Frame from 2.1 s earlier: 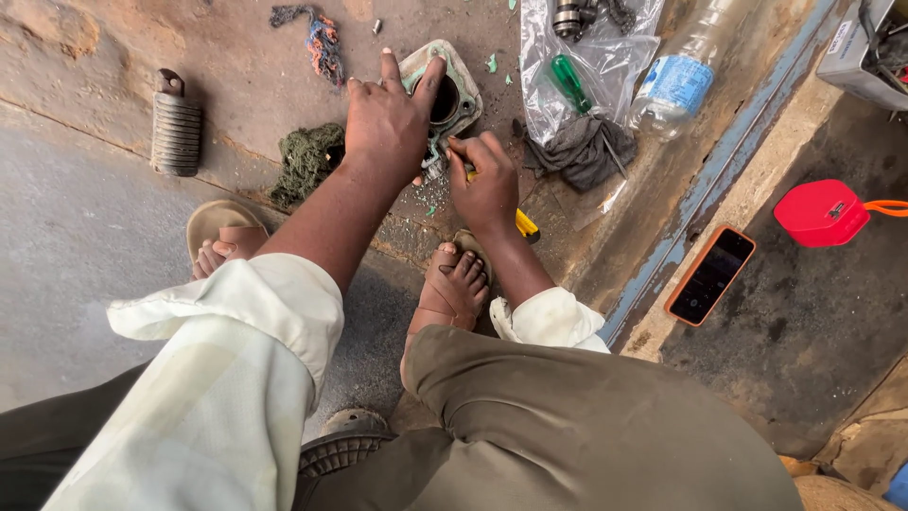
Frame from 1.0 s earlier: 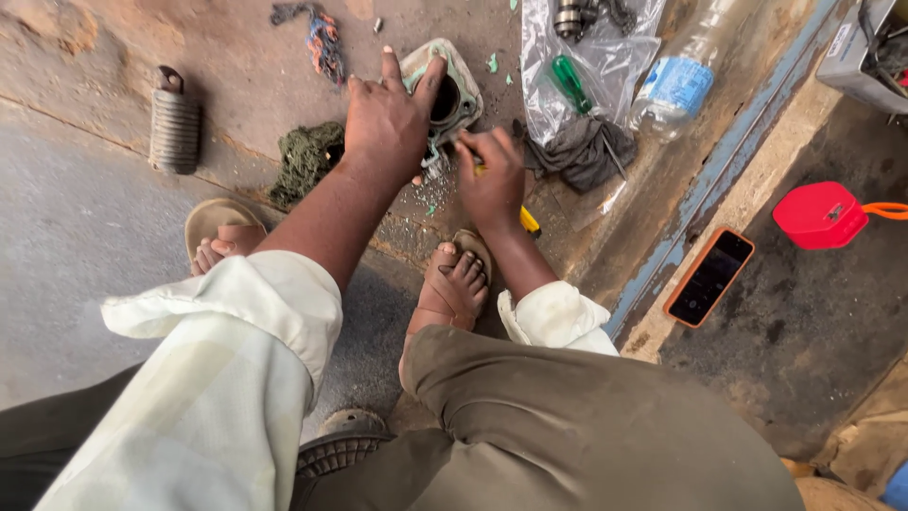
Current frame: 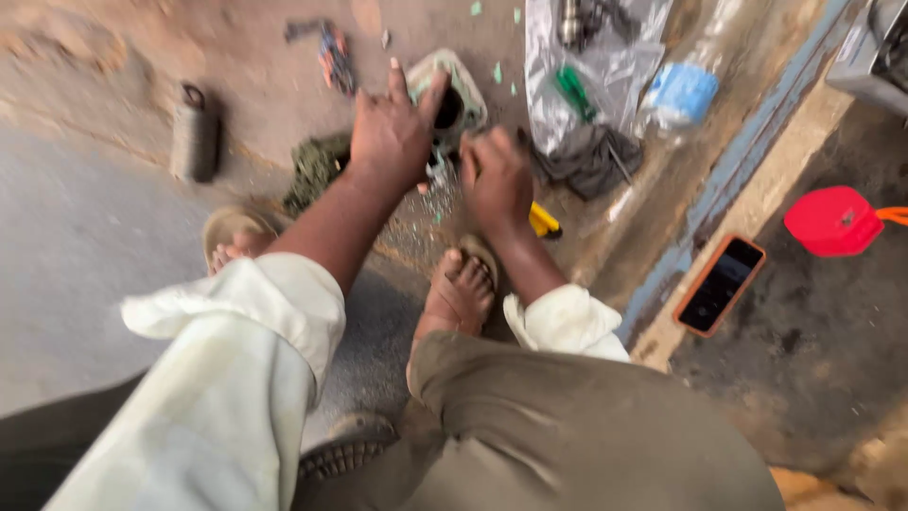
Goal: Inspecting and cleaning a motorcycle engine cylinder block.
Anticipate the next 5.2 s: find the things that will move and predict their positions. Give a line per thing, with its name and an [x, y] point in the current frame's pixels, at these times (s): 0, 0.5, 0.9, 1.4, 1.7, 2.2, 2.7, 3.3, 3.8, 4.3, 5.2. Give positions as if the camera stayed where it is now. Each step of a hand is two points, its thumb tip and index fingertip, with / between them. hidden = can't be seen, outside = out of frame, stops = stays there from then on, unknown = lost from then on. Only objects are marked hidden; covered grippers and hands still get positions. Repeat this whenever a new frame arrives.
metal engine cylinder block: [447, 108] [441, 102] [447, 108] [442, 100] [440, 96] [445, 110] [445, 110] [445, 110] [445, 110] [445, 110] [457, 42]
yellow utility knife: [538, 216] [542, 210] [532, 213] [529, 214] [557, 233] [561, 282] [561, 291] [675, 383] [829, 404] [640, 272] [480, 103]
dark green rag: [316, 168] [316, 168] [316, 168] [316, 168] [316, 168] [348, 166] [584, 306] [413, 197] [313, 239] [324, 160] [360, 73]
left hand: [418, 179]/[439, 51] [419, 189]/[438, 65] [418, 175]/[439, 55] [419, 180]/[436, 58] [421, 180]/[434, 54] [327, 171]/[332, 143] [559, 279]/[543, 245] [382, 140]/[364, 101] [328, 175]/[305, 172] [325, 172]/[303, 144] [445, 97]/outside
right hand: [478, 150]/[481, 147] [483, 145]/[488, 143] [468, 137]/[471, 129] [452, 157]/[453, 147] [471, 184]/[472, 174] [536, 228]/[533, 216] [551, 262]/[573, 254] [660, 341]/[673, 330] [776, 374]/[759, 341] [549, 264]/[545, 236] [470, 106]/[483, 94]

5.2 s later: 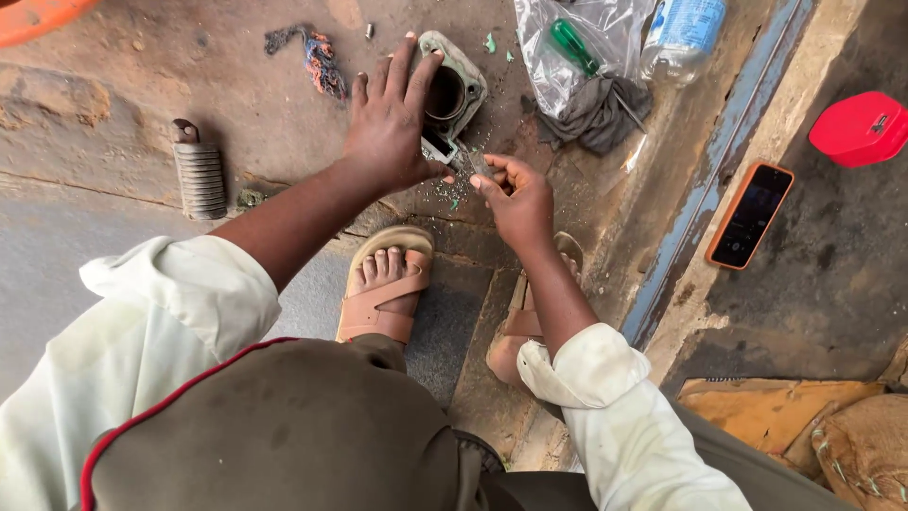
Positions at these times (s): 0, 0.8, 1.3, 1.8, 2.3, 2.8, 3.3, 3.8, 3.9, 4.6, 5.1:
yellow utility knife: [485, 172] [476, 171] [486, 196] [485, 196] [488, 200] [484, 201] [487, 200] [488, 200] [488, 200] [486, 189] [484, 192]
left hand: [445, 180]/[430, 51] [434, 182]/[456, 43] [434, 184]/[461, 55] [431, 183]/[460, 56] [432, 184]/[461, 57] [432, 182]/[461, 55] [435, 184]/[463, 58] [436, 181]/[463, 58] [440, 178]/[466, 52] stops
right hand: [474, 180]/[486, 159] [464, 170]/[465, 136] [456, 184]/[463, 171] [456, 179]/[459, 168] [459, 179]/[460, 169] [456, 184]/[459, 172] [458, 183]/[460, 170] [460, 180]/[463, 167] [462, 189]/[465, 176] [467, 167]/[467, 148] [460, 174]/[458, 155]

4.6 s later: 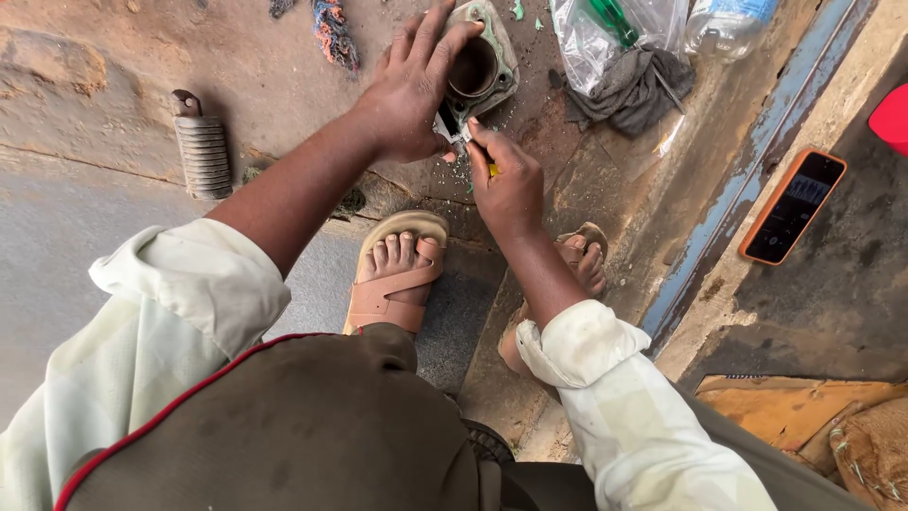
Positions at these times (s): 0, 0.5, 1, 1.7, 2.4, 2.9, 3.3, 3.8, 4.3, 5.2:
metal engine cylinder block: [471, 71] [471, 73] [471, 81] [484, 83] [457, 75] [452, 89] [444, 83] [441, 73] [445, 71] [439, 76]
yellow utility knife: [494, 170] [491, 174] [493, 176] [532, 158] [543, 125] [524, 145] [496, 152] [461, 162] [505, 136] [470, 163]
left hand: [443, 155]/[477, 26] [449, 151]/[478, 18] [439, 158]/[478, 28] [428, 102]/[522, 11] [434, 152]/[428, 28] [428, 153]/[411, 23] [426, 149]/[411, 25] [422, 144]/[404, 23] [427, 159]/[406, 32] [420, 143]/[403, 18]
right hand: [475, 147]/[476, 127] [468, 154]/[467, 134] [474, 151]/[473, 132] [516, 146]/[516, 114] [522, 106]/[531, 77] [494, 123]/[494, 106] [489, 130]/[486, 110] [465, 136]/[464, 117] [490, 120]/[488, 98] [474, 137]/[475, 131]

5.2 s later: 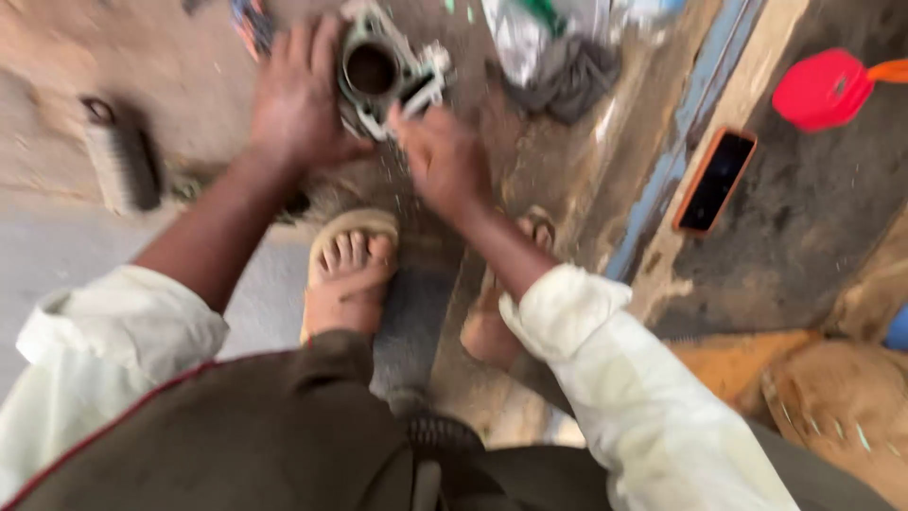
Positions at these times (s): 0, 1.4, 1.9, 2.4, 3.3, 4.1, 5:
metal engine cylinder block: [384, 74] [398, 103] [396, 106] [402, 103] stops
yellow utility knife: [423, 160] [481, 216] [470, 172] [448, 167] [441, 168] [440, 157] [443, 165]
left hand: [371, 143]/[342, 15] [362, 163]/[392, 29] [399, 172]/[343, 23] [403, 178]/[390, 49] [405, 178]/[394, 50] [405, 178]/[395, 47] [409, 165]/[395, 40]
right hand: [425, 135]/[425, 128] [461, 151]/[465, 130] [447, 151]/[451, 121] [431, 141]/[434, 113] [438, 137]/[436, 115] [437, 133]/[436, 112] [434, 142]/[430, 118]

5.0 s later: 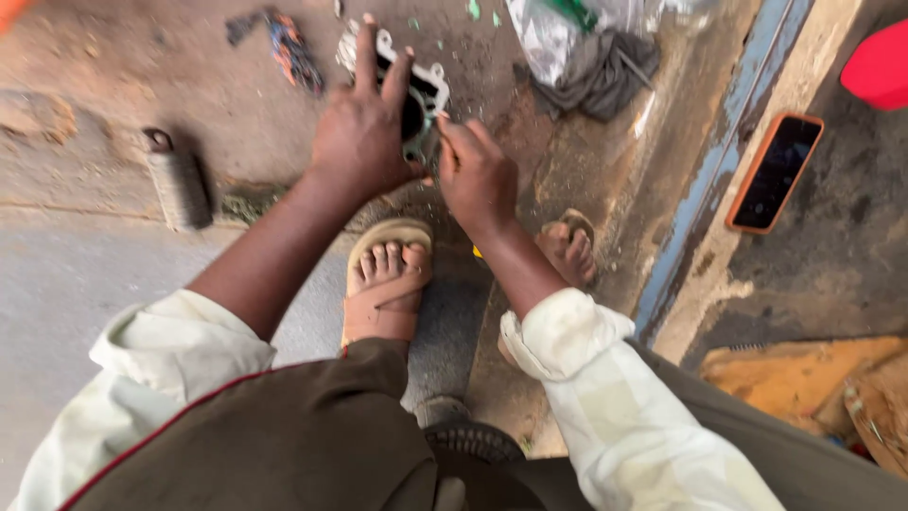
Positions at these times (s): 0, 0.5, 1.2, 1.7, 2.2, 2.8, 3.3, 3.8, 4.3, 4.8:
metal engine cylinder block: [414, 102] [411, 98] [412, 96] [411, 93] [407, 89] [409, 99] [415, 112] [418, 119] stops
yellow utility knife: [455, 165] [465, 200] [478, 247] [476, 240] [467, 232] [477, 226] [485, 219] [494, 219] [503, 232] [502, 230]
left hand: [422, 166]/[400, 38] [420, 166]/[403, 38] [419, 177]/[404, 48] [415, 176]/[400, 45] [413, 167]/[400, 40] [420, 168]/[384, 16] [425, 178]/[375, 16] [424, 181]/[382, 30] [426, 184]/[388, 41] [419, 189]/[388, 50]
right hand: [445, 141]/[439, 116] [441, 138]/[439, 123] [449, 133]/[444, 112] [454, 125]/[450, 104] [444, 115]/[439, 95] [438, 108]/[431, 89] [464, 96]/[461, 65] [467, 93]/[463, 72] [467, 98]/[468, 99] [469, 108]/[460, 85]

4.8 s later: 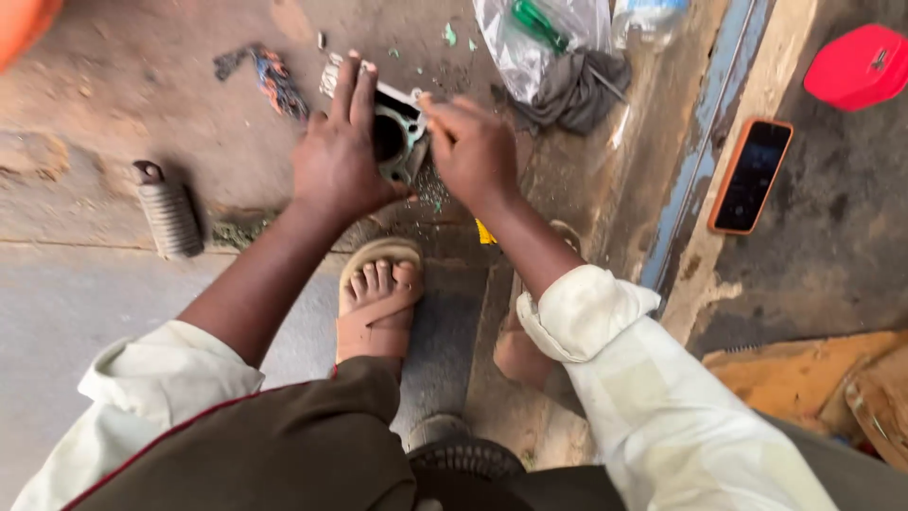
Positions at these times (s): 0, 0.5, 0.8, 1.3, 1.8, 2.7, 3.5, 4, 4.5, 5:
metal engine cylinder block: [392, 128] [382, 116] [379, 114] [375, 108] [384, 125] [383, 115] stops
yellow utility knife: [484, 230] [478, 228] [464, 233] [467, 221] [478, 236] [484, 232] [441, 172] [414, 136] [456, 155] [449, 165]
left hand: [399, 194]/[358, 56] [400, 194]/[357, 55] [396, 188]/[355, 56] [401, 187]/[350, 55] [398, 187]/[351, 49] [359, 180]/[341, 54] [383, 179]/[344, 63] stops
right hand: [443, 110]/[432, 87] [430, 106]/[423, 103] [410, 130]/[402, 113] [410, 119]/[403, 114] [423, 112]/[413, 93] [427, 126]/[419, 92] [410, 146]/[405, 127] [419, 151]/[411, 137] [431, 147]/[426, 128] [423, 153]/[421, 126]

